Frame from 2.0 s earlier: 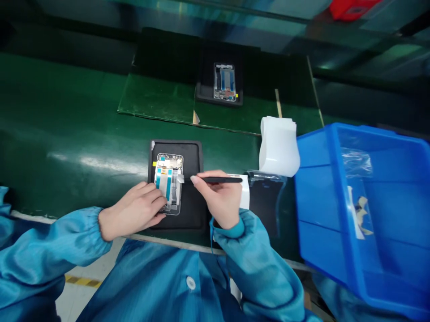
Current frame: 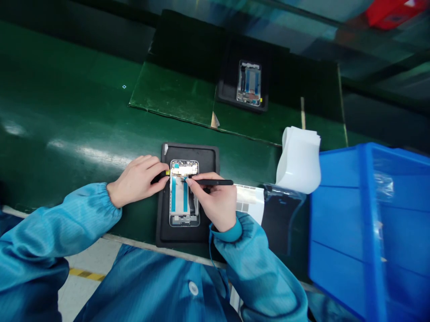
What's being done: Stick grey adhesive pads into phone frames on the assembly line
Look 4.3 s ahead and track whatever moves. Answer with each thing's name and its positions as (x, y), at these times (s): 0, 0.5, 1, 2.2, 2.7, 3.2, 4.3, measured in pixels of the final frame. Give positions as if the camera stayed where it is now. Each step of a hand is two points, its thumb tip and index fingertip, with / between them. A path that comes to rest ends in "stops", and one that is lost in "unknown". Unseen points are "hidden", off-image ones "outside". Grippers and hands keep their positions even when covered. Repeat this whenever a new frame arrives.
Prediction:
black tweezers: (210, 182) (209, 182) (213, 182) (296, 224) (327, 286) (323, 284) (290, 253)
black tray with phone frame: (187, 195) (187, 195) (187, 195) (75, 157) (74, 153) stops
black tray with phone frame: (245, 76) (245, 76) (245, 76) (245, 76) (251, 70) (188, 158) (192, 182)
left hand: (167, 176)/(168, 170) (171, 189)/(176, 179) (170, 190)/(180, 179) (93, 116)/(83, 108) (219, 80)/(213, 82) (209, 89)/(197, 92) (238, 232)/(247, 221)
right hand: (190, 179)/(192, 179) (189, 179)/(191, 179) (193, 179)/(195, 178) (268, 213)/(267, 213) (304, 271)/(295, 267) (298, 268)/(293, 265) (265, 242)/(268, 241)

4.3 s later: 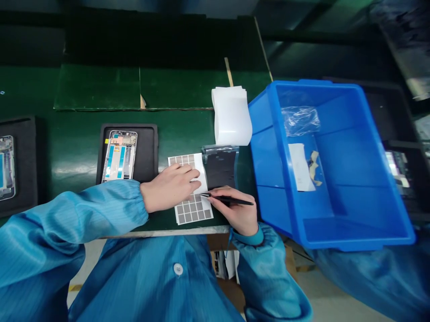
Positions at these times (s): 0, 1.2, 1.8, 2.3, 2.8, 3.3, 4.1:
black tweezers: (228, 199) (236, 205) (204, 197) (200, 192) (187, 175) (155, 151) (152, 146)
black tray with phone frame: (127, 159) (127, 159) (127, 159) (127, 159) (140, 172) stops
small grey adhesive pad: (198, 197) (196, 201) (170, 197) (168, 191) (157, 180) (132, 160) (133, 154)
left hand: (190, 197)/(197, 185) (189, 202)/(197, 191) (164, 192)/(166, 195) (137, 172)/(144, 159) (115, 179)/(115, 165) (118, 162)/(123, 156) (121, 162)/(124, 153)
right hand: (209, 197)/(211, 196) (212, 203)/(217, 202) (182, 199)/(187, 194) (180, 191)/(186, 189) (165, 176)/(172, 176) (135, 155)/(142, 155) (134, 150)/(139, 149)

